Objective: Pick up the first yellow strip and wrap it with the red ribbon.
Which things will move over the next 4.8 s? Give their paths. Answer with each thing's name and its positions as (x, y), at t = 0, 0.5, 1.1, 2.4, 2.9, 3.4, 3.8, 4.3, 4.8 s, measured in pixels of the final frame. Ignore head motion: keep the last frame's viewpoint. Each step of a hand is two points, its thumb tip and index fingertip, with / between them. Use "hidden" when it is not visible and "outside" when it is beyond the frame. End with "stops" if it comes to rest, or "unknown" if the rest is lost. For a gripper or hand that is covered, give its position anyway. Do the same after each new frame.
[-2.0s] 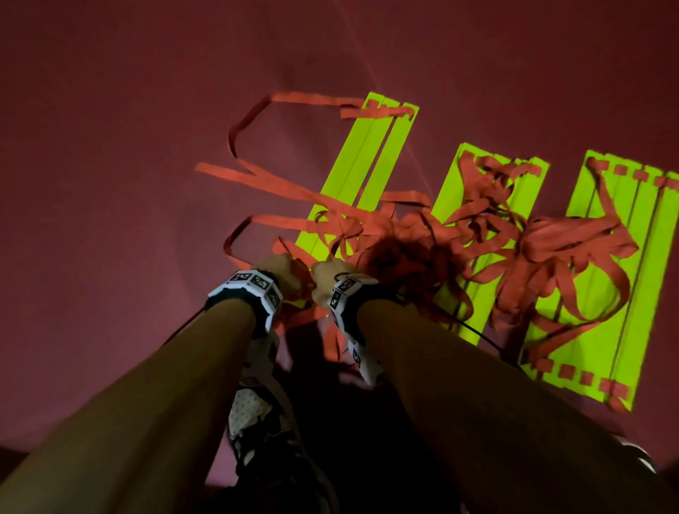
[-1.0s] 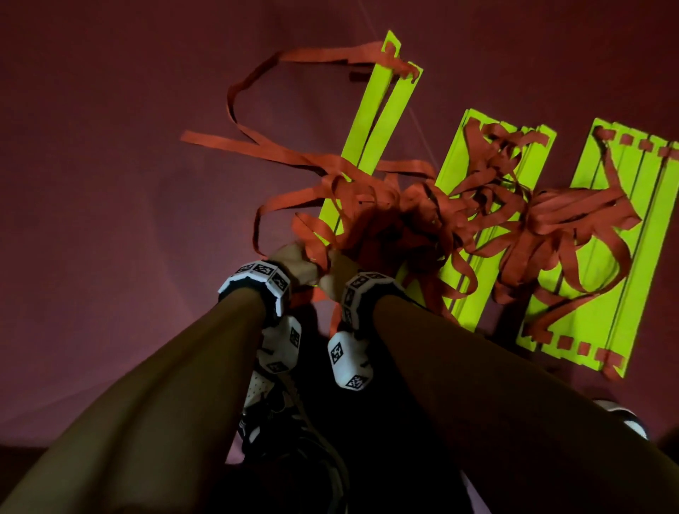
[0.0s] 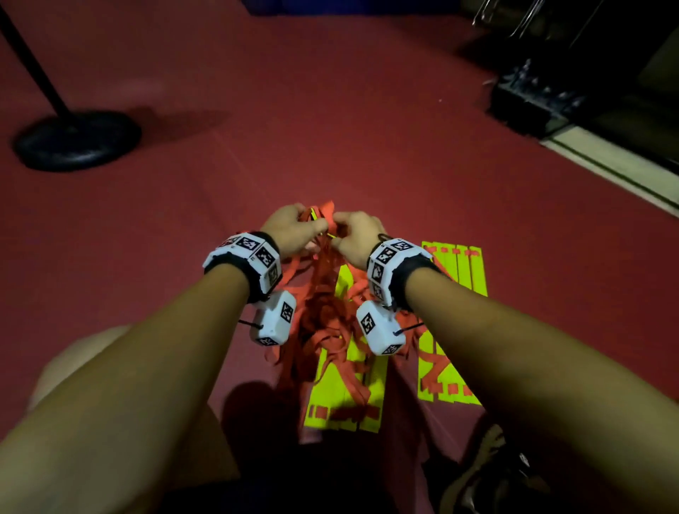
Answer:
narrow bundle of yellow strips: (317, 228) (399, 227) (388, 219) (401, 207) (408, 208) (414, 210) (421, 192) (424, 175) (422, 171)
long red ribbon: (318, 291) (371, 286) (369, 278) (380, 287) (389, 289) (387, 289) (391, 287) stops
left hand: (330, 228)/(318, 228) (433, 191)/(398, 193) (394, 197)/(389, 179) (420, 167)/(409, 158) (436, 154)/(440, 145) (421, 175)/(449, 151) (429, 156)/(431, 134) (430, 212)/(417, 195) (417, 207)/(409, 199)
right hand: (337, 244)/(333, 243) (412, 204)/(419, 190) (419, 183)/(435, 144) (441, 177)/(438, 163) (436, 171)/(445, 160) (437, 169)/(448, 154) (444, 136)/(465, 136) (489, 84)/(502, 100) (450, 129)/(454, 134)

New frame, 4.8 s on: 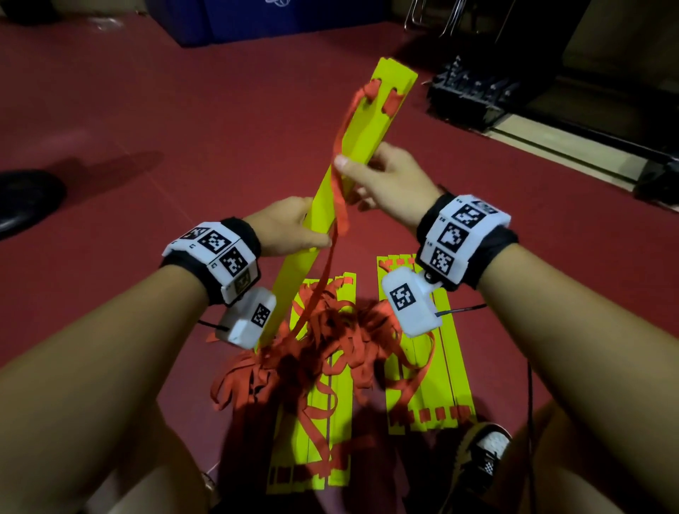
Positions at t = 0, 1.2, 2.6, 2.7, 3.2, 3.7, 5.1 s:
narrow bundle of yellow strips: (324, 207) (357, 181) (330, 170) (320, 166) (325, 166) (339, 158) (340, 222)
long red ribbon: (324, 329) (319, 332) (311, 339) (313, 334) (312, 333) (365, 268) (358, 323)
left hand: (330, 244)/(322, 236) (333, 260)/(330, 222) (336, 232)/(328, 225) (333, 225)/(324, 222) (334, 222)/(330, 210) (334, 242)/(330, 220) (344, 263)/(352, 228)
right hand: (338, 160)/(345, 164) (362, 156)/(367, 172) (342, 231)/(328, 228) (338, 259)/(322, 248) (314, 285)/(322, 281) (341, 202)/(357, 193) (339, 197)/(347, 175)

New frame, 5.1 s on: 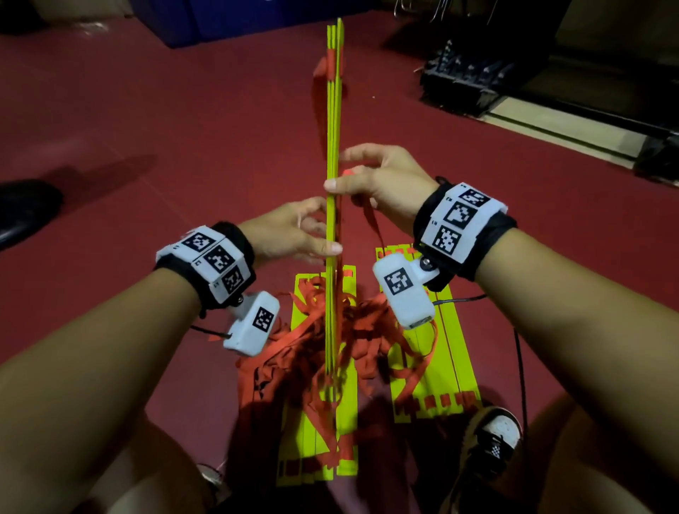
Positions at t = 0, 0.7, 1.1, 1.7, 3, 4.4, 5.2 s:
narrow bundle of yellow strips: (332, 212) (337, 250) (336, 260) (333, 274) (315, 264) (298, 257) (317, 245)
long red ribbon: (355, 313) (361, 309) (363, 304) (365, 240) (359, 218) stops
left hand: (339, 254)/(346, 218) (338, 297)/(347, 252) (361, 206)/(342, 173) (338, 205)/(347, 203) (314, 164)/(325, 167) (309, 159)/(327, 158) (317, 150)/(312, 155)
right hand: (330, 186)/(337, 163) (343, 149)/(354, 140) (329, 164)/(354, 165) (341, 173)/(342, 153) (336, 160)/(350, 175) (335, 170)/(342, 162) (328, 162)/(336, 165)

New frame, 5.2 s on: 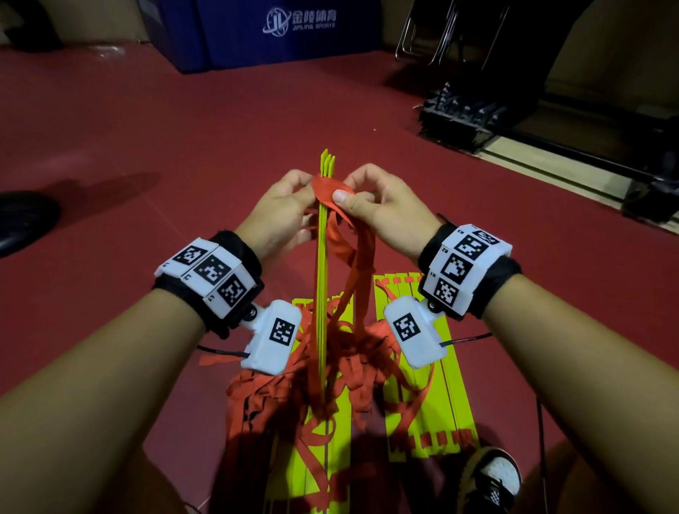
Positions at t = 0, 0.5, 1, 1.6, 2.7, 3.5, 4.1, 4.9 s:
narrow bundle of yellow strips: (323, 276) (322, 273) (321, 267) (317, 266) (314, 266) (344, 270) (335, 272) (334, 278)
long red ribbon: (363, 252) (367, 252) (378, 251) (375, 260) (379, 266) (380, 265) (377, 267) (372, 268)
left hand: (327, 184)/(323, 189) (329, 215)/(339, 187) (325, 205)/(331, 176) (325, 210)/(331, 182) (323, 212)/(331, 188) (338, 218)/(345, 191) (323, 212)/(328, 186) (342, 240)/(339, 166)
right hand: (337, 196)/(345, 199) (333, 186)/(339, 202) (339, 191)/(354, 180) (337, 205)/(344, 196) (349, 193)/(354, 205) (352, 186)/(359, 204) (345, 187)/(345, 201) (330, 200)/(336, 215)

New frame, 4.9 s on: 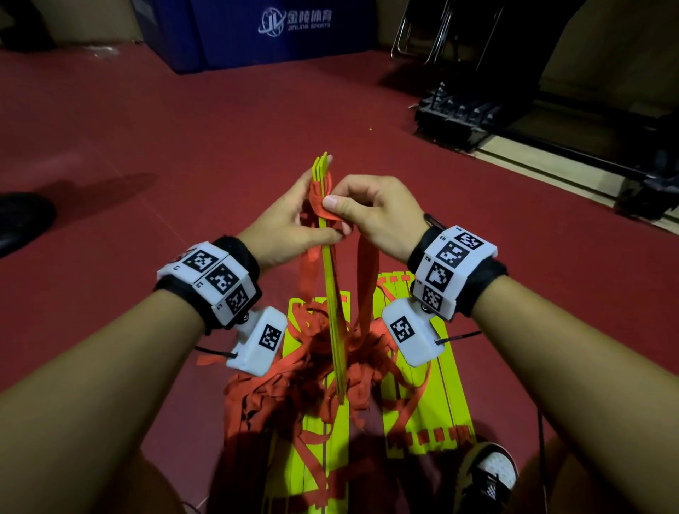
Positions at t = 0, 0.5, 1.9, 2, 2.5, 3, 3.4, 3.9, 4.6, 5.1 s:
narrow bundle of yellow strips: (330, 276) (327, 266) (341, 269) (341, 267) (331, 272) (327, 269) (337, 280) (328, 298) (326, 290) (323, 274)
long red ribbon: (367, 265) (369, 272) (334, 203) (335, 201) (332, 190) (324, 205) (332, 207) (316, 237) (329, 226) (323, 218)
left hand: (338, 238)/(334, 164) (325, 221)/(339, 180) (337, 239)/(345, 184) (334, 234)/(342, 182) (348, 244)/(346, 187) (340, 239)/(336, 192) (334, 245)/(342, 211) (315, 273)/(319, 246) (326, 270)/(335, 238) (330, 275)/(327, 223)
right hand: (325, 198)/(332, 213) (336, 199)/(349, 201) (330, 198)/(344, 213) (333, 197)/(345, 209) (333, 191)/(358, 211) (335, 212)/(336, 214) (336, 217)/(345, 228) (321, 250)/(337, 246) (329, 234)/(344, 244) (327, 236)/(337, 237)

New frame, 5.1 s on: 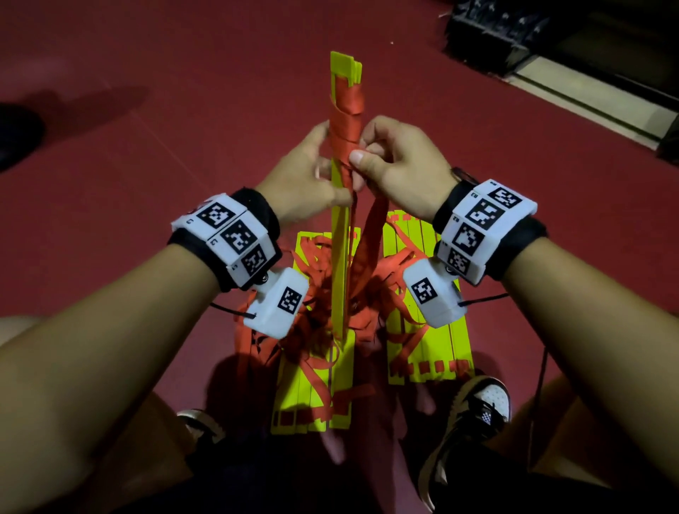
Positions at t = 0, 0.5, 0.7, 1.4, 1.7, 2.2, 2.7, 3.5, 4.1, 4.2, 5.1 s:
narrow bundle of yellow strips: (342, 201) (350, 204) (354, 201) (354, 200) (345, 197) (348, 191) (364, 178) (364, 181) (362, 163) (360, 160) (358, 174)
long red ribbon: (346, 132) (357, 129) (363, 122) (360, 116) (361, 119) (367, 114) (377, 118) (375, 105) (377, 90) (376, 84) (354, 87)
left hand: (348, 203)/(348, 143) (344, 202)/(356, 148) (365, 207)/(380, 152) (374, 205)/(380, 153) (378, 204)/(360, 165) (369, 185)/(350, 169) (383, 186)/(381, 147) (381, 201)/(376, 135) (359, 180)/(372, 107) (354, 175)/(372, 95) (381, 170)/(347, 93)
right hand: (349, 156)/(361, 157) (355, 147)/(360, 169) (358, 139)/(370, 167) (355, 137)/(380, 157) (360, 146)/(382, 163) (371, 135)/(382, 155) (369, 129)/(383, 154) (366, 131)/(394, 153) (369, 133)/(367, 134) (373, 129)/(372, 142) (368, 138)/(378, 144)

